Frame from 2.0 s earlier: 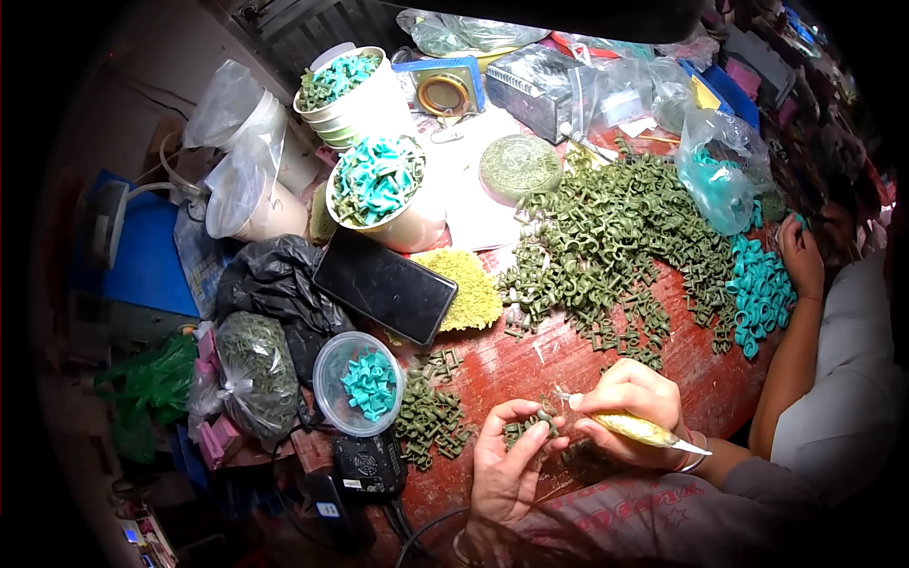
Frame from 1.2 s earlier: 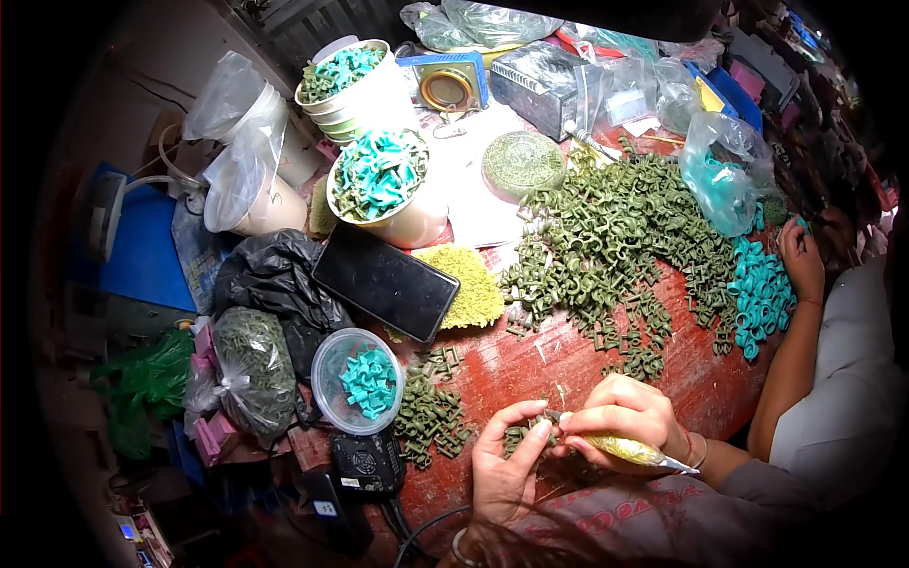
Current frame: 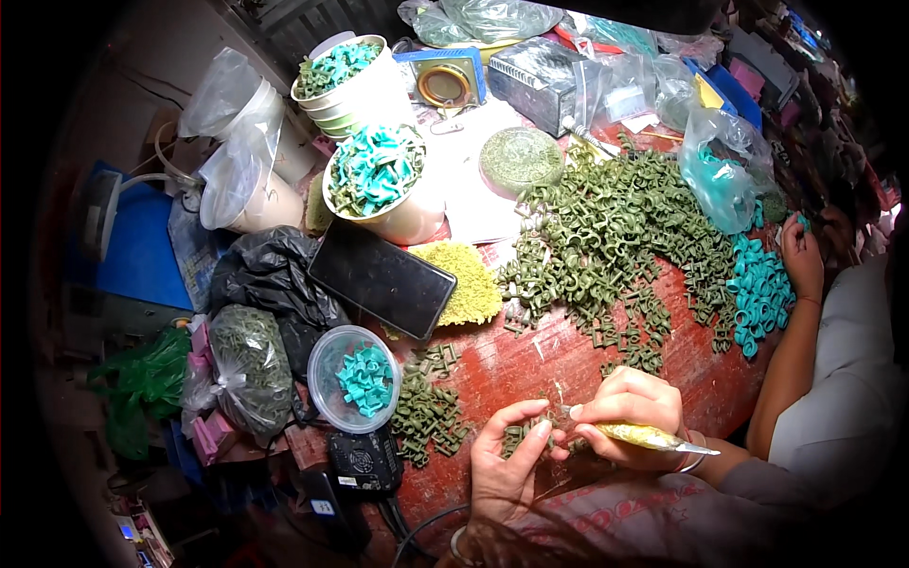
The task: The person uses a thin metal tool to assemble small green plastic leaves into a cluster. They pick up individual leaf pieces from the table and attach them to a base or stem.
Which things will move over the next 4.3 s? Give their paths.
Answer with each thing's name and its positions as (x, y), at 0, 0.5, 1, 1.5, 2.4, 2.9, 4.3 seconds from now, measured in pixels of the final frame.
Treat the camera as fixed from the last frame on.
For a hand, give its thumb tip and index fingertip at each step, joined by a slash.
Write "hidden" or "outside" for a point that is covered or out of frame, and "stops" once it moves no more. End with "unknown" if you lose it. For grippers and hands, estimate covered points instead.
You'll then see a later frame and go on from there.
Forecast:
thin metal tool with yellow handle: (639, 436) (634, 441) (630, 382) (633, 441) (619, 451) (640, 443) (626, 376)
right hand: (579, 426)/(580, 412) (573, 432)/(570, 418) (589, 401)/(585, 392) (571, 437)/(569, 420) (570, 445)/(558, 422) (573, 428)/(574, 411) (596, 396)/(583, 390)

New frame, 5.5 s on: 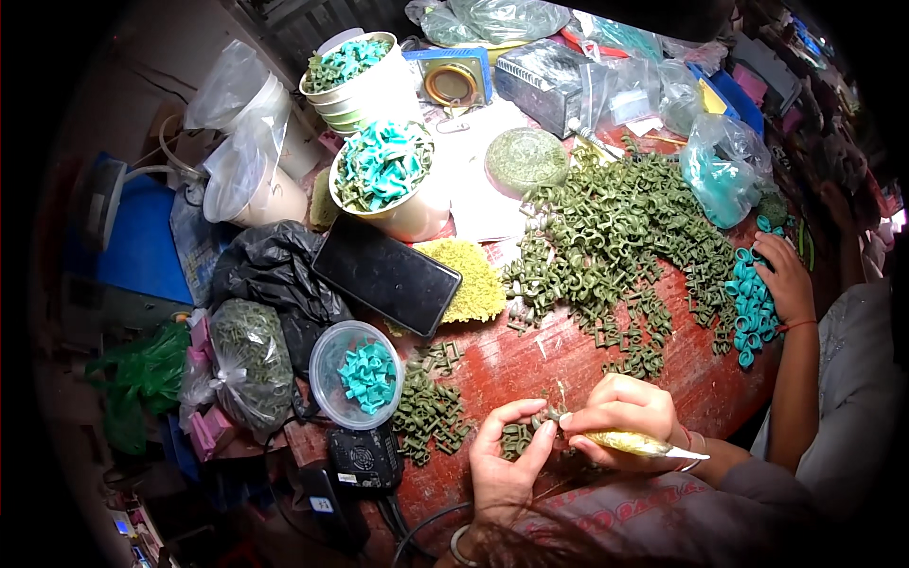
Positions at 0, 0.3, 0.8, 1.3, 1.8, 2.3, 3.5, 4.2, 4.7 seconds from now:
thin metal tool with yellow handle: (631, 443) (624, 453) (624, 465) (643, 468) (626, 452) (621, 454) (613, 444) (619, 433) (620, 436)
left hand: (551, 428)/(540, 405) (548, 426)/(538, 407) (549, 426)/(538, 408) (555, 425)/(542, 406) (549, 427)/(537, 406) (551, 430)/(537, 411) (535, 429)/(521, 410) (545, 365)/(528, 339) (545, 364)/(529, 339)

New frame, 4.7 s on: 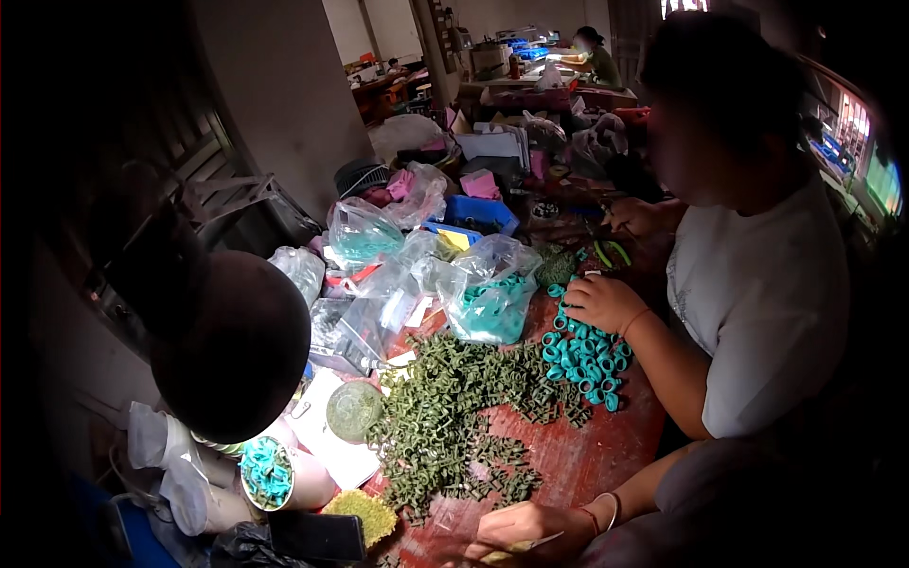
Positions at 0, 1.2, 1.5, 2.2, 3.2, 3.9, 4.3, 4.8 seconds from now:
thin metal tool with yellow handle: (517, 548) (535, 538) (527, 550) (525, 542) (529, 528) (532, 545) (528, 529) (527, 535)
left hand: (463, 527)/(442, 520) (478, 565)/(459, 556) outside/(465, 562) (494, 564)/(477, 557) (484, 566)/(470, 553) stops
right hand: outside/(473, 561) (495, 561)/(482, 551) outside/(476, 566) (499, 567)/(479, 557) (495, 549)/(480, 542) (497, 562)/(478, 558) (494, 552)/(480, 543) (499, 558)/(484, 551)

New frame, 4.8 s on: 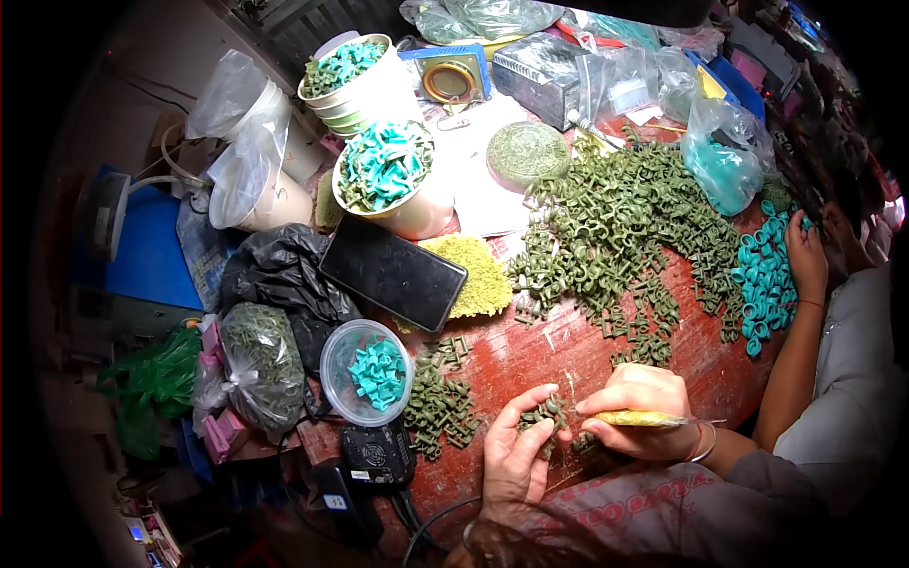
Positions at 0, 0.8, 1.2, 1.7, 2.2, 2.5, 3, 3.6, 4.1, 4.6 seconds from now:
thin metal tool with yellow handle: (642, 419) (615, 417) (618, 419) (619, 413) (620, 414) (619, 413) (626, 377) (622, 405) (624, 364) (625, 404)
cluster of green plastic leaves: (543, 416) (537, 416) (539, 417) (546, 422) (553, 427) (552, 426) (540, 433) (550, 430) (544, 438) (564, 427)
left hand: (546, 423)/(545, 388) (540, 415)/(533, 393) (549, 414)/(541, 394) (545, 415)/(545, 396) (541, 413)/(547, 401) (535, 410)/(547, 400) (550, 418)/(552, 403) (535, 406)/(551, 391) (551, 418)/(550, 406) (559, 410)/(574, 399)
right hand: (588, 423)/(589, 407) (578, 422)/(580, 403) (583, 420)/(583, 404) (589, 411)/(588, 398) (588, 412)/(587, 399) (588, 411)/(585, 397) (596, 394)/(589, 379) (589, 411)/(589, 396) (607, 346)/(611, 327) (587, 406)/(591, 388)

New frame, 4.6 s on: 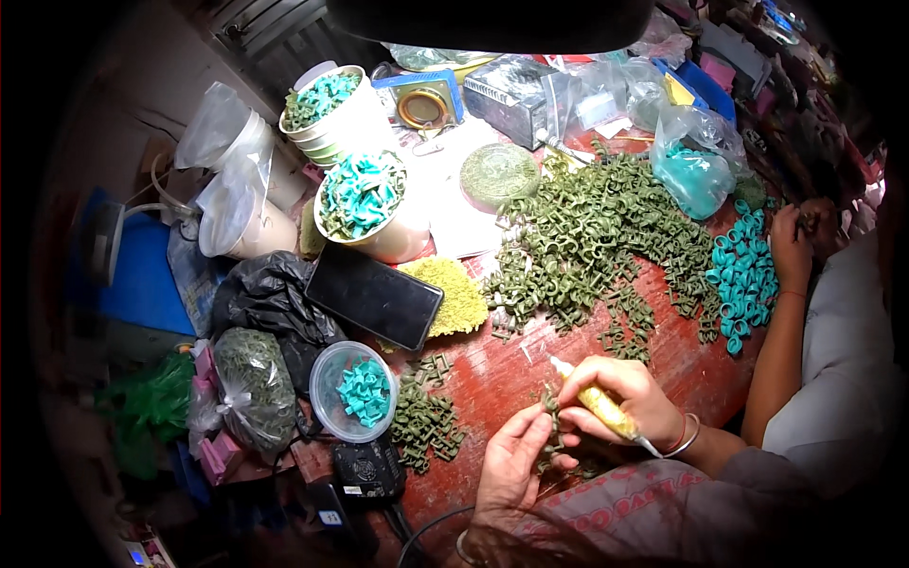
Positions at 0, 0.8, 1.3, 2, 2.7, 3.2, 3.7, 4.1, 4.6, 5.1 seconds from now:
thin metal tool with yellow handle: (605, 409) (622, 425) (615, 440) (621, 441) (640, 394) (620, 442) (634, 398) (621, 412) (616, 397) (619, 398)
cluster of green plastic leaves: (547, 435) (527, 428) (525, 429) (526, 430) (528, 432) (524, 436) (526, 431) (531, 434) (533, 428) (535, 428)
left hand: (542, 418)/(557, 407) (531, 420)/(527, 396) (537, 424)/(533, 398) (532, 424)/(532, 402) (540, 426)/(539, 403) (543, 427)/(535, 406) (543, 424)/(533, 401) stops
right hand: (568, 413)/(570, 395) (565, 429)/(562, 408) (558, 440)/(554, 417) (563, 441)/(552, 420) (579, 399)/(581, 384) (560, 451)/(552, 428) (579, 408)/(580, 392) (569, 422)/(568, 405) stops

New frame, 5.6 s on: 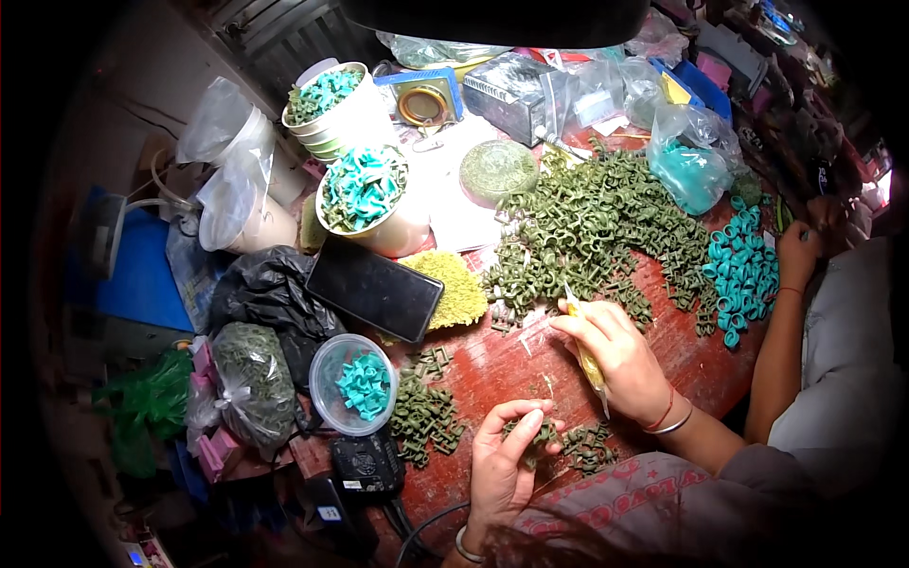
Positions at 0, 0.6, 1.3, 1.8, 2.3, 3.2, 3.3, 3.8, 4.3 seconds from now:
thin metal tool with yellow handle: (587, 358) (615, 367) (592, 430) (611, 413) (633, 420) (622, 424) (621, 425) (618, 429) (623, 417)
right hand: (575, 346)/(561, 321) (588, 349)/(588, 334) (575, 433)/(563, 427) (569, 435)/(557, 394) (579, 416)/(568, 406) (564, 426)/(562, 404) stops

